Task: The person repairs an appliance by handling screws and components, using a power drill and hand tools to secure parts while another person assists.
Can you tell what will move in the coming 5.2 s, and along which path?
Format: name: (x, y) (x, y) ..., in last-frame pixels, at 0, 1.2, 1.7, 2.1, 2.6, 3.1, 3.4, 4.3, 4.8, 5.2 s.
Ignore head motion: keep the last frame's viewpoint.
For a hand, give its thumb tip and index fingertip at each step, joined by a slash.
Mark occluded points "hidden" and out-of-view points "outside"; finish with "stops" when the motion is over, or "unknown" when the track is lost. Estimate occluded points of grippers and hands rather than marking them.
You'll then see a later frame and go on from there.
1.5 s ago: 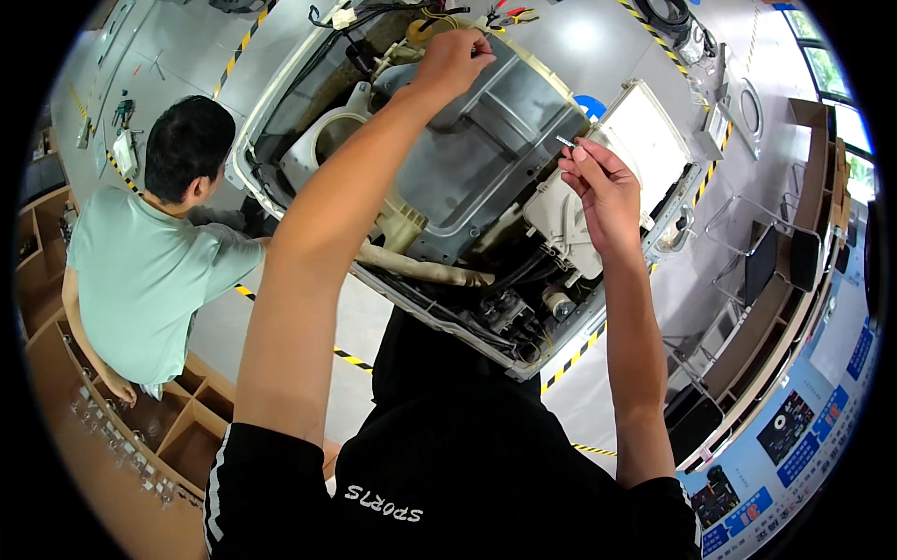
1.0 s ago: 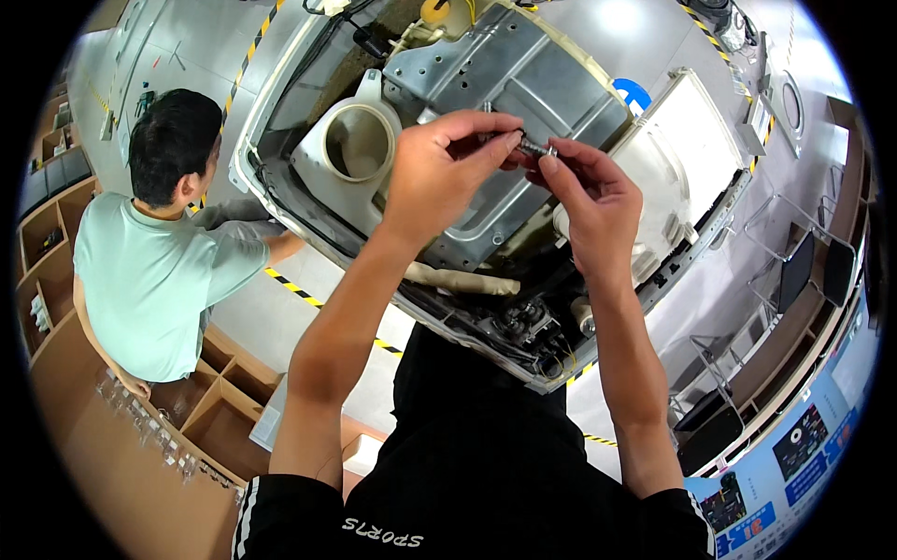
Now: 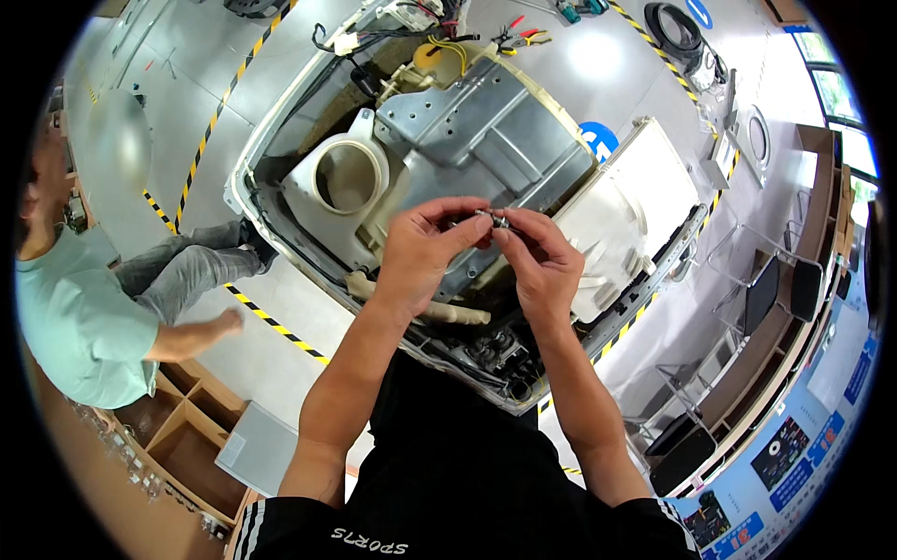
silver screw with washer: (496, 220) (519, 83) (515, 82) (506, 74) (504, 81) (514, 79) (512, 80) (508, 82) stops
silver screw with washer: (453, 224) (387, 265) stops
left hand: (481, 222)/(482, 202) (395, 277)/(398, 262) stops
right hand: (498, 235)/(504, 213) (525, 90)/(524, 76) (520, 89)/(515, 78) (508, 84)/(516, 78) (503, 87)/(512, 84) (507, 85)/(528, 83) (509, 87)/(521, 81) (509, 88)/(525, 83) (505, 87)/(519, 83) (500, 89)/(517, 86)

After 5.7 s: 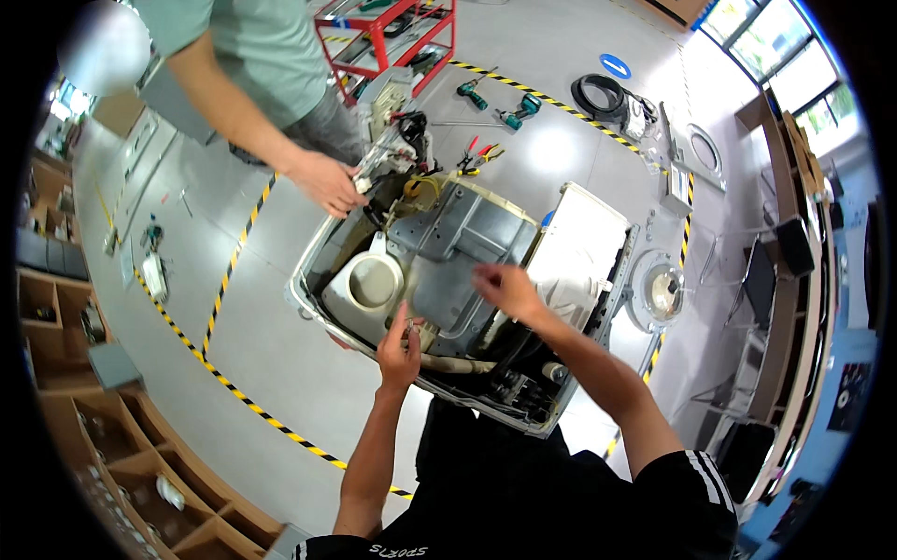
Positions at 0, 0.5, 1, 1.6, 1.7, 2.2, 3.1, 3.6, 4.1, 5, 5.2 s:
silver screw with washer: (411, 323) (458, 346) (502, 369) (522, 376) (521, 376) (515, 369) (522, 381) (520, 378) (519, 276) hidden hidden
left hand: (413, 330)/(409, 310) (458, 347)/(460, 338) (505, 371)/(505, 358) (524, 379)/(524, 367) (524, 379)/(524, 367) (511, 376)/(510, 363) (524, 387)/(524, 376) (514, 386)/(513, 375) (491, 392)/(490, 383) (472, 396)/(473, 385) (471, 395)/(472, 384)
right hand: (474, 283)/(476, 271) (476, 352)/(461, 355) (517, 369)/(502, 369) (535, 373)/(522, 374) (533, 374)/(519, 373) (527, 372)/(511, 373) (531, 382)/(523, 378) (532, 381)/(526, 370) (526, 281)/(523, 275) (479, 269)/(477, 271) (476, 269)/(475, 272)

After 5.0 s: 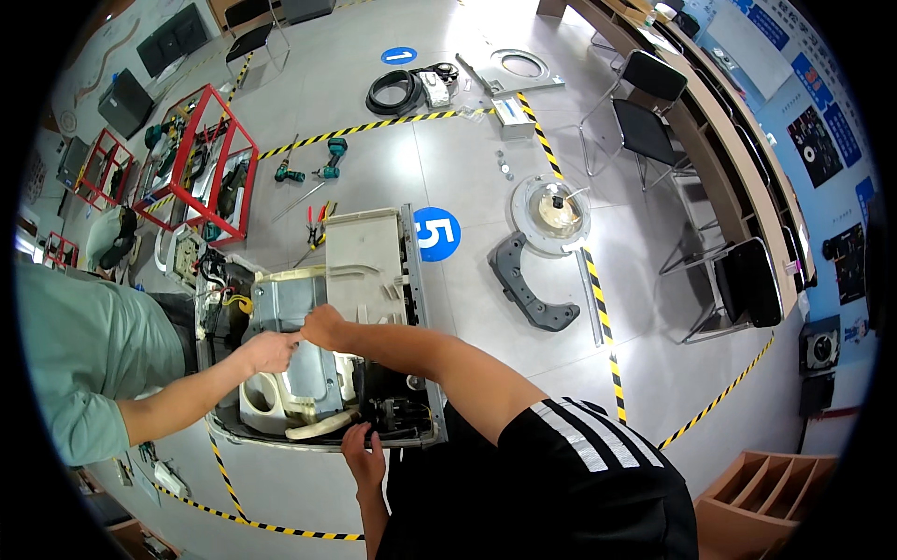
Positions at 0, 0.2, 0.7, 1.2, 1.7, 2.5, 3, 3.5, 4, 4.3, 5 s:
right hand: (317, 335)/(318, 336) (314, 337)/(317, 338) (313, 336)/(313, 336) (315, 334)/(316, 336) (322, 333)/(326, 334) (330, 330)/(332, 332) (332, 324)/(336, 320) (336, 320)/(338, 315) (338, 320)/(338, 313) (341, 318)/(342, 309) (342, 319)/(347, 312)

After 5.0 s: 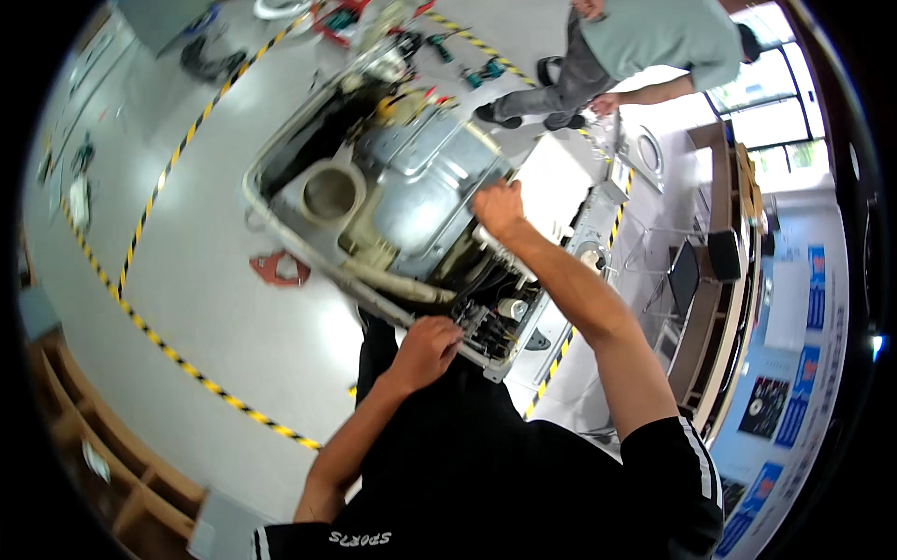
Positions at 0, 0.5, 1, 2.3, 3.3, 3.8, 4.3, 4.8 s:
left hand: (457, 346)/(462, 335) (448, 350)/(453, 341) (441, 348)/(446, 340) (620, 353)/(615, 341) (618, 337)/(621, 333) (511, 352)/(509, 321) (472, 353)/(477, 314) (498, 338)/(498, 314)
right hand: (479, 206)/(485, 205) (473, 211)/(479, 208) (563, 303)/(562, 306) (672, 406)/(661, 368) (623, 378)/(627, 342) (520, 447)/(516, 452) (529, 426)/(522, 426) (527, 429)/(521, 431)

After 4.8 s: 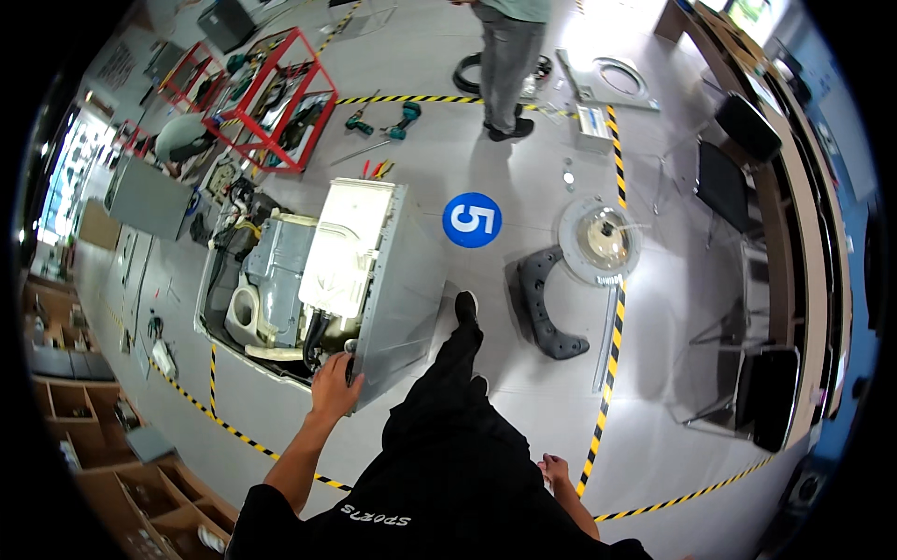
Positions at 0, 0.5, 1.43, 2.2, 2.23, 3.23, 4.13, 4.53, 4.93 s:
teal cordless drill with long bit: (356, 123) (356, 123) (356, 123) (356, 123) (356, 123) (356, 123) (356, 125) (316, 73) (287, 51)
left hand: (358, 376)/(348, 355) (382, 279)/(381, 269) (412, 227)/(380, 240) (415, 193)/(395, 229) (414, 192)/(395, 229) (375, 153)/(372, 166) (421, 230)/(427, 244) (346, 123)/(347, 130) (272, 84)/(272, 80)
right hand: (544, 455)/(541, 458) (588, 336)/(584, 341) (514, 120)/(517, 125) (420, 107)/(425, 110) (413, 106)/(418, 109) (394, 112)/(399, 111) (368, 130)/(375, 123) (341, 58)/(343, 71) (332, 27)/(317, 54)

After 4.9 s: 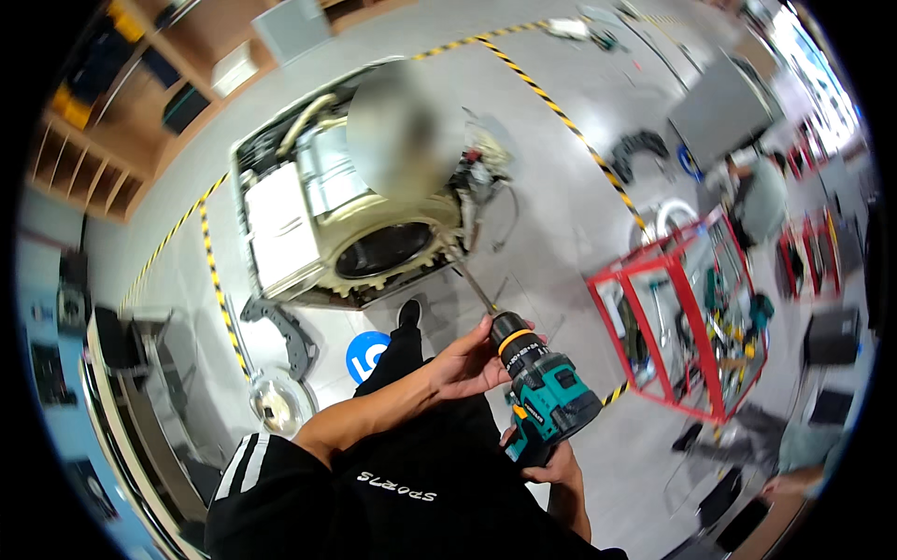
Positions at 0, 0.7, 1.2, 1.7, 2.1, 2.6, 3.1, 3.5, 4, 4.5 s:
teal cordless drill with long bit: (547, 393) (506, 276) (537, 220) (497, 109) (434, 58) (392, 32) (394, 25) (389, 27) (404, 35) (436, 66)
left hand: (484, 313)/(533, 327) (426, 211)/(461, 233) (386, 192)/(389, 187) (399, 184)/(396, 172) (389, 183)/(386, 175) (400, 179)/(398, 172) (401, 180)/(403, 172) (400, 180)/(399, 173) (399, 181)/(397, 175) (389, 180)/(390, 172)
right hand: (515, 478)/(516, 419) (455, 324)/(461, 297) (471, 253)/(484, 245) (437, 138)/(446, 132) (383, 82)/(396, 77) (347, 51)/(361, 49) (346, 43)/(364, 41) (340, 45)/(358, 44) (353, 54)/(368, 55) (381, 91)/(395, 95)

